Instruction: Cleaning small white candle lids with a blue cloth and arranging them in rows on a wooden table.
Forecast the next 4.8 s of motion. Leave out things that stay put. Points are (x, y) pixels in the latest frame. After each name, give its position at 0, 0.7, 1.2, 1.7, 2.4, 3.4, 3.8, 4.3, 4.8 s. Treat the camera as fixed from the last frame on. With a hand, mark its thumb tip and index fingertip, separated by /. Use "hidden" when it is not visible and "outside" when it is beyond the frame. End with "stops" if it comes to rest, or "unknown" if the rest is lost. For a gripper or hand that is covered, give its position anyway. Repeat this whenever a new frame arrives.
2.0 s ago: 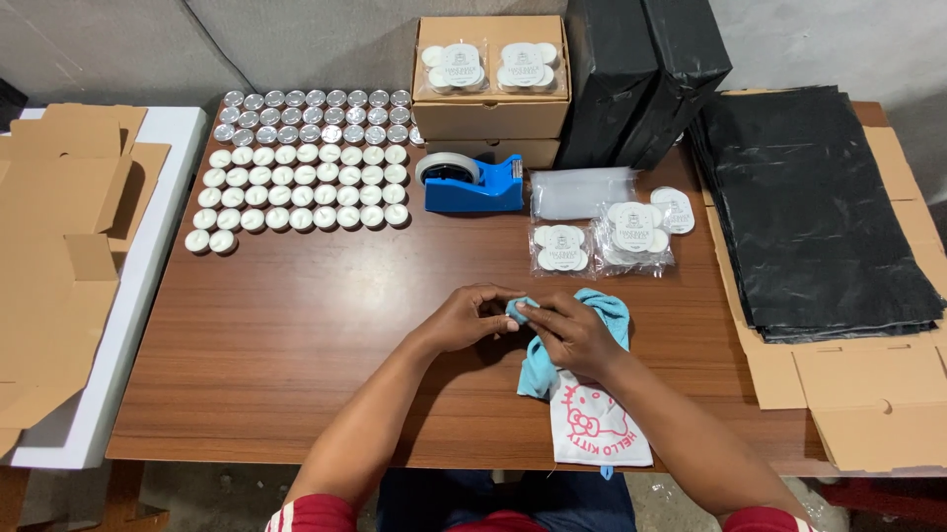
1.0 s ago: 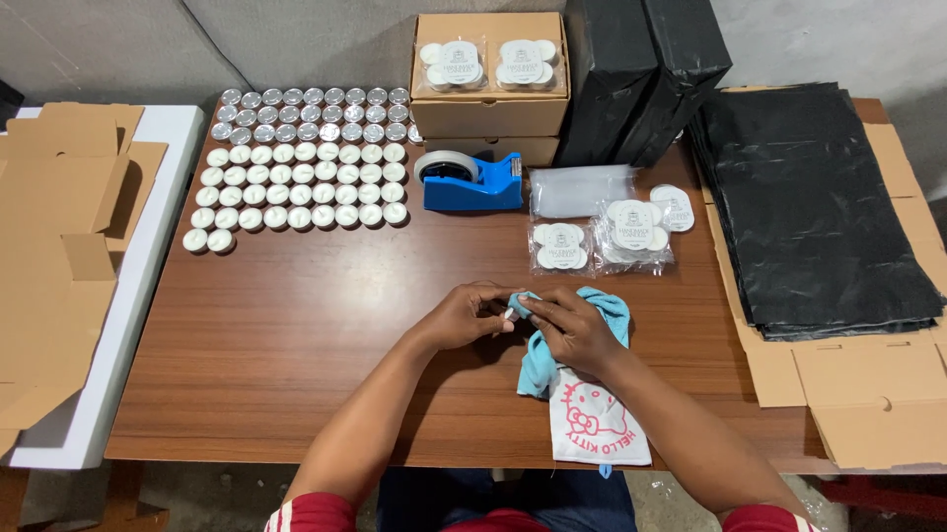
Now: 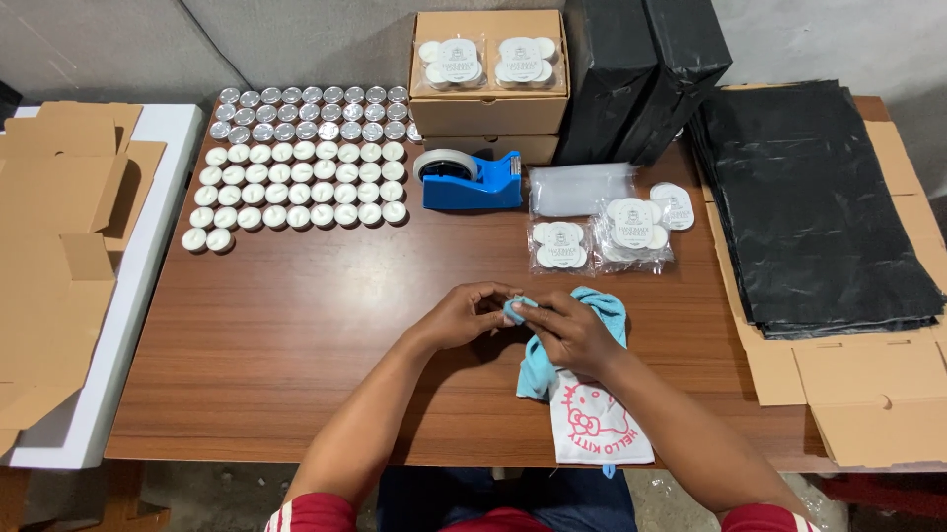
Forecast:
right hand: (529, 318)/(514, 305) (529, 319)/(513, 305) (533, 316)/(519, 301) (531, 317)/(518, 305) (531, 309)/(528, 296) (536, 308)/(532, 297) (531, 314)/(528, 303) stops

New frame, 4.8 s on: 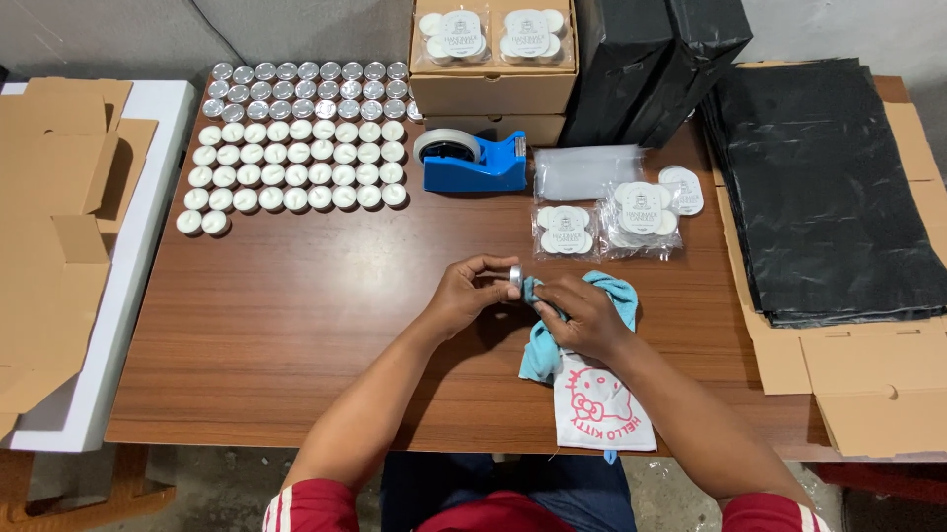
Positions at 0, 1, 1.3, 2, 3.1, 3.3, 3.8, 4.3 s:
white tealight candle in metal cup: (515, 278) (498, 228) stops
white tealight candle in metal cup: (215, 222) (215, 222) (215, 222) (215, 222) (229, 234) (237, 238) (341, 241) (491, 276)
left hand: (519, 295)/(517, 264) (503, 242)/(491, 205) (501, 241)/(484, 204) (362, 239)/(350, 220) (250, 231)/(235, 236) (254, 236)/(242, 242) (353, 241)/(337, 211) (498, 285)/(493, 257)
right hand: (537, 302)/(533, 293) (528, 307)/(522, 298) (528, 307)/(522, 298) (528, 306)/(520, 295) (530, 301)/(523, 290) (529, 300)/(522, 291) (526, 302)/(520, 291) (530, 294)/(520, 278)

